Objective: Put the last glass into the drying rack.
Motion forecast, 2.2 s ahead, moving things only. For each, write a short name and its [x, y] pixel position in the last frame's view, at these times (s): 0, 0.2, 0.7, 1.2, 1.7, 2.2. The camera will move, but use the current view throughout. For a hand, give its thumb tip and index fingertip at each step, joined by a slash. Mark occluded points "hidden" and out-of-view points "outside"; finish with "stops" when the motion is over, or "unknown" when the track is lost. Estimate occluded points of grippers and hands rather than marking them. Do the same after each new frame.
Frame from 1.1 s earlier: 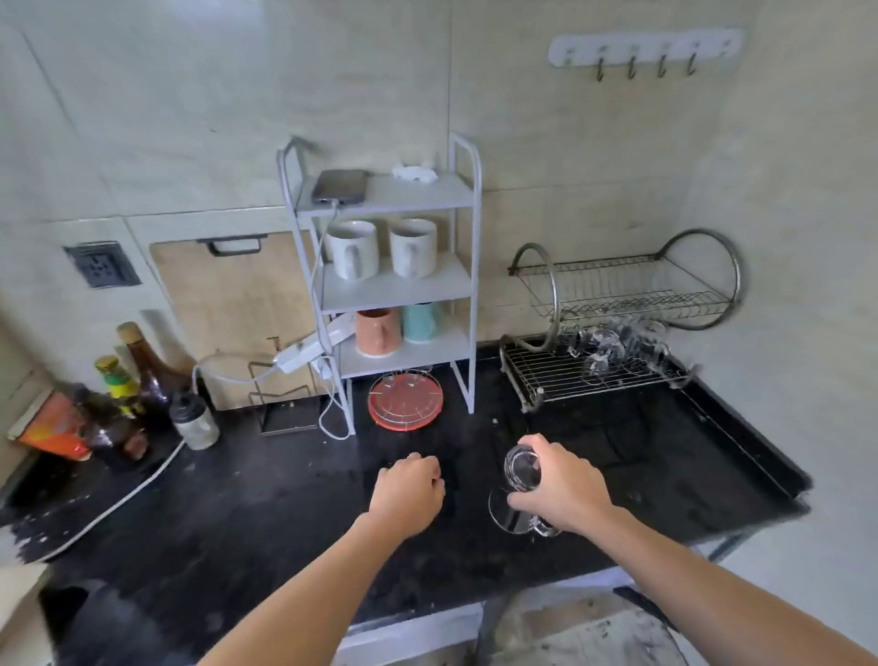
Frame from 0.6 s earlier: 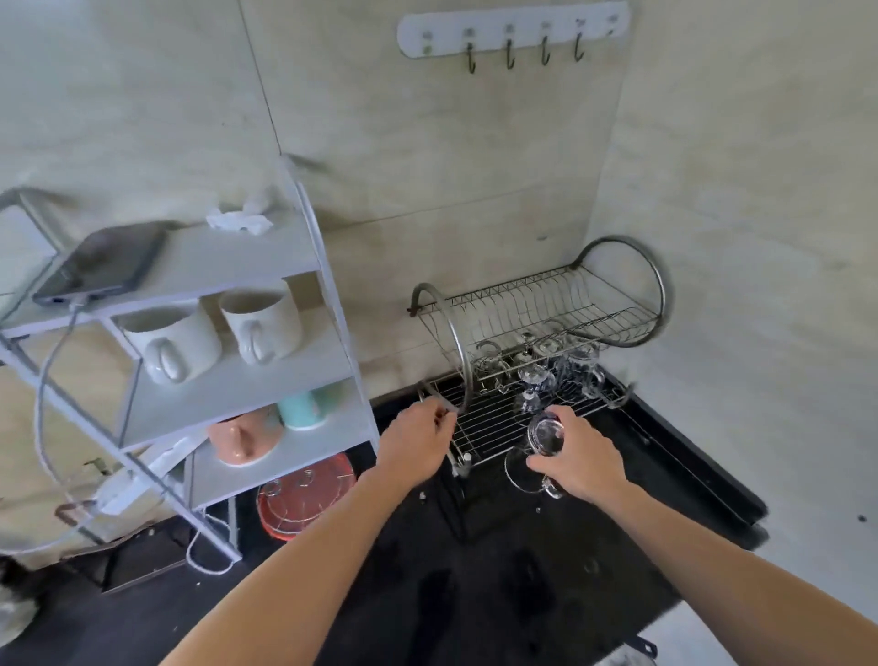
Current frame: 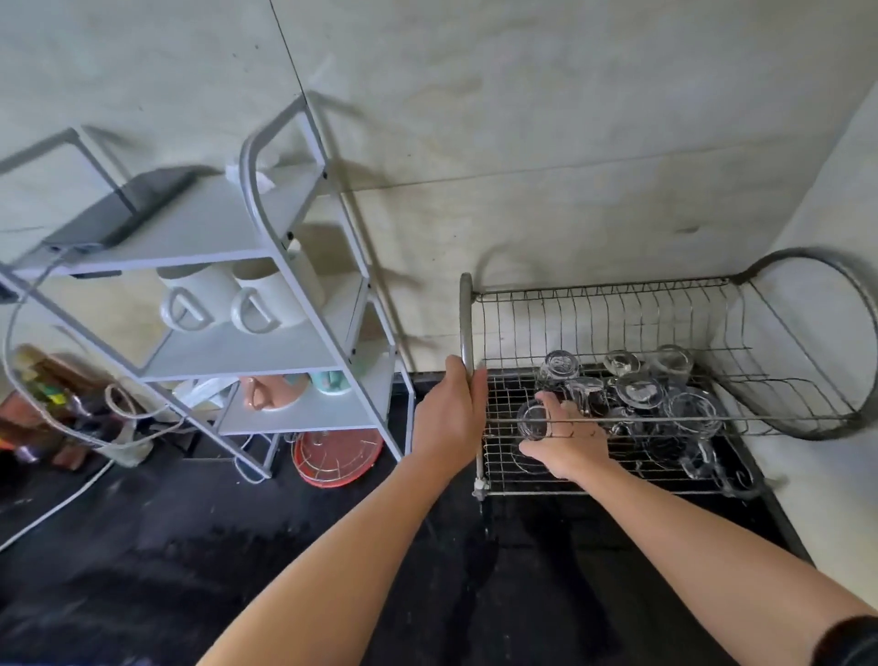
right hand: [522, 439]/[537, 397] [518, 436]/[537, 389] [535, 442]/[551, 406] [571, 405]/[586, 403] [569, 427]/[600, 398] [563, 449]/[595, 429]

